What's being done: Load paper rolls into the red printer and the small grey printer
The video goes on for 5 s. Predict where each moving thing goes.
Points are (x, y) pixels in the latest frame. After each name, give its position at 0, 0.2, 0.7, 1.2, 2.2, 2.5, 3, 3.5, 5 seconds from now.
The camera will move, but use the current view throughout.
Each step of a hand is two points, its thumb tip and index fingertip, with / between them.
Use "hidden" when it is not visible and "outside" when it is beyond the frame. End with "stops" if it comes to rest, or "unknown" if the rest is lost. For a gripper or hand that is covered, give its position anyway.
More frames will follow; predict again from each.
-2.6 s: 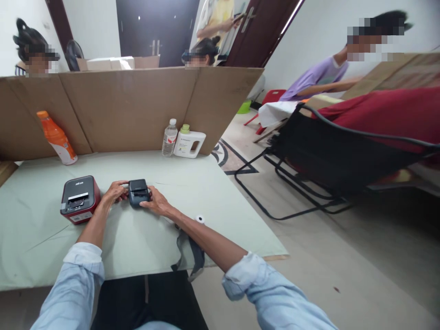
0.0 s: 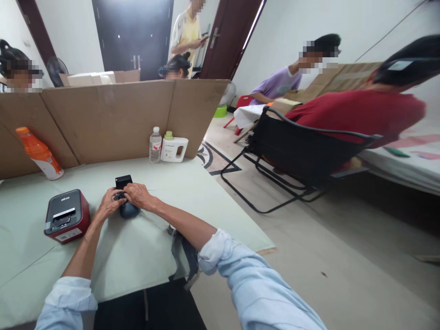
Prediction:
paper roll with short grey tail: hidden hidden (126, 186) (159, 187) (202, 214) stops
left hand: (124, 199)/(123, 192) (122, 196)/(123, 195) (125, 193)/(123, 192) (153, 191)/(154, 187) (190, 217)/(191, 210) (180, 224)/(179, 220) (179, 226)/(180, 215) (175, 225)/(177, 224) (176, 228)/(182, 221)
right hand: (125, 194)/(124, 195) (125, 193)/(124, 195) (126, 181)/(125, 186) (169, 185)/(166, 188) (218, 234)/(216, 239) (218, 235)/(214, 235) (214, 234)/(214, 229) (215, 236)/(213, 231) (210, 230)/(209, 227)

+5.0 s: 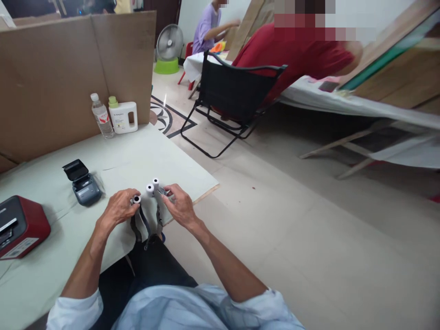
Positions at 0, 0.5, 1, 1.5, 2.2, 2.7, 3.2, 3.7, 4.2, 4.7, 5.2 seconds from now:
white paper roll with long tail: (150, 190) (150, 190) (144, 191) (147, 196) (147, 196) (147, 196) (148, 194) (147, 198) stops
paper roll with black tail: (131, 203) (131, 203) (131, 203) (131, 203) (131, 203) (126, 209) (118, 210) (116, 219) (124, 218) stops
left hand: (135, 204)/(140, 196) (141, 195)/(146, 183) (142, 195)/(145, 192) (138, 201)/(141, 190) (95, 204)/(91, 190) (131, 213)/(129, 201) (120, 210)/(120, 204) (116, 214)/(118, 209) (127, 219)/(124, 210) (25, 248)/(12, 243) (17, 252)/(12, 246)
right hand: (164, 195)/(163, 192) (171, 193)/(167, 194) (173, 194)/(170, 194) (166, 200)/(169, 197) (166, 200)/(168, 195) (171, 200)/(172, 196) (164, 211)/(163, 216) (161, 219)/(161, 216) (155, 225)/(158, 217) (153, 221)/(158, 215) (155, 221)/(160, 214)

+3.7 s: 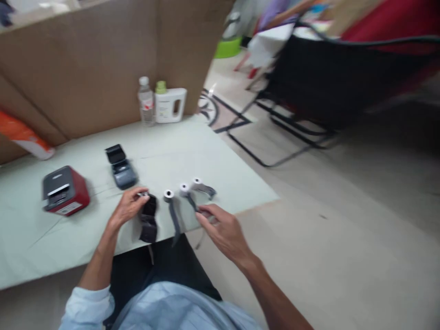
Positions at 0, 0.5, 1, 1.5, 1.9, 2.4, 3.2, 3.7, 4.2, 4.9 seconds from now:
paper roll with black tail: (148, 202) (156, 203) (154, 202) (154, 202) (154, 202) (154, 202) (156, 195) (148, 203) (135, 192) (124, 180)
left hand: (150, 197)/(151, 193) (159, 205)/(158, 196) (72, 206)/(63, 199) (66, 207)/(63, 201) (57, 195)/(59, 201) (130, 196)/(134, 193) (158, 193)/(169, 188) (143, 202)/(154, 199) (125, 195)/(130, 187) (117, 183)/(120, 175)
right hand: (199, 214)/(197, 212) (190, 218)/(194, 212) (189, 215)/(193, 209) (191, 214)/(196, 209) (192, 211)/(194, 207) (195, 208)/(194, 205) (198, 204)/(195, 202) (180, 201)/(174, 198) (147, 203)/(145, 184) (121, 181)/(121, 175)

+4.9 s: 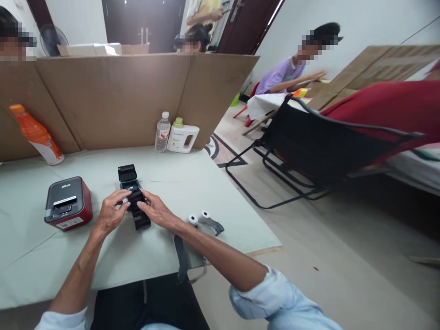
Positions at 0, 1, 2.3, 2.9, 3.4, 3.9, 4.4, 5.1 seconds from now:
paper roll with black tail: (135, 199) (152, 225) (163, 257) (155, 268) (156, 276) (167, 254) (164, 250) (148, 256)
left hand: (129, 201)/(133, 194) (153, 240)/(171, 212) (165, 292)/(172, 223) (147, 292)/(166, 241) (137, 282)/(172, 252) (149, 251)/(176, 231) (150, 263)/(177, 231) (133, 262)/(157, 246)
right hand: (135, 201)/(133, 193) (155, 223)/(148, 224) (182, 266)/(158, 261) (168, 275)/(155, 274) (157, 273)/(150, 271) (165, 257)/(155, 243) (171, 253)/(160, 254) (145, 253)/(143, 254)

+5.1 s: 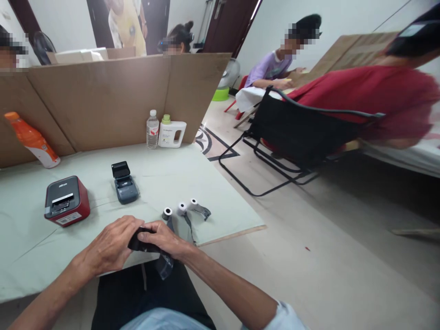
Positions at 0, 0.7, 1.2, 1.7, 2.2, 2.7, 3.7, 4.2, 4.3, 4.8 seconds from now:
paper roll with black tail: (140, 240) (141, 241) (139, 241) (129, 205) (124, 186) (125, 185) hidden hidden hidden hidden
left hand: (126, 246)/(147, 230) (119, 242)/(144, 230) (123, 243)/(144, 230) (123, 210)/(126, 197) (120, 183)/(124, 178) (122, 181)/(124, 182) (116, 190)/(121, 179) (118, 197)/(119, 183) (118, 199)/(120, 183) (118, 204)/(118, 181)
right hand: (136, 235)/(136, 239) (130, 237)/(132, 238) (132, 234)/(132, 237) (126, 204)/(124, 208) (126, 193)/(126, 183) (128, 196)/(124, 192) (124, 208)/(123, 205) (140, 187)/(128, 181) (139, 189)/(127, 185) (139, 195)/(128, 186)

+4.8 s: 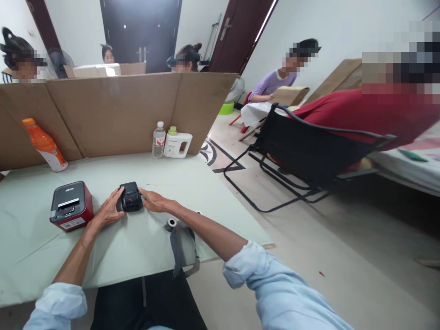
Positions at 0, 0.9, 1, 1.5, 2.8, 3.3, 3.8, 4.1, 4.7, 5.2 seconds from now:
small grey printer: (131, 196) (166, 189) (171, 191) (169, 188) stops
red printer with black lid: (71, 205) (71, 205) (71, 205) (71, 205) (135, 198) stops
left hand: (122, 212)/(124, 188) (163, 203)/(165, 180) (159, 207)/(162, 186) (47, 210)/(41, 206) (124, 206)/(124, 193) (126, 212)/(127, 201) (127, 211)/(127, 202) (127, 211)/(127, 203) (124, 199)/(131, 191) (129, 192)/(137, 193)
right hand: (144, 203)/(134, 194) (178, 195)/(173, 190) (177, 194)/(172, 189) (89, 213)/(91, 199) (145, 211)/(138, 192) (145, 212)/(142, 190) (144, 211)/(141, 191) (145, 211)/(142, 192) (144, 210)/(141, 192) (143, 202)/(141, 184)

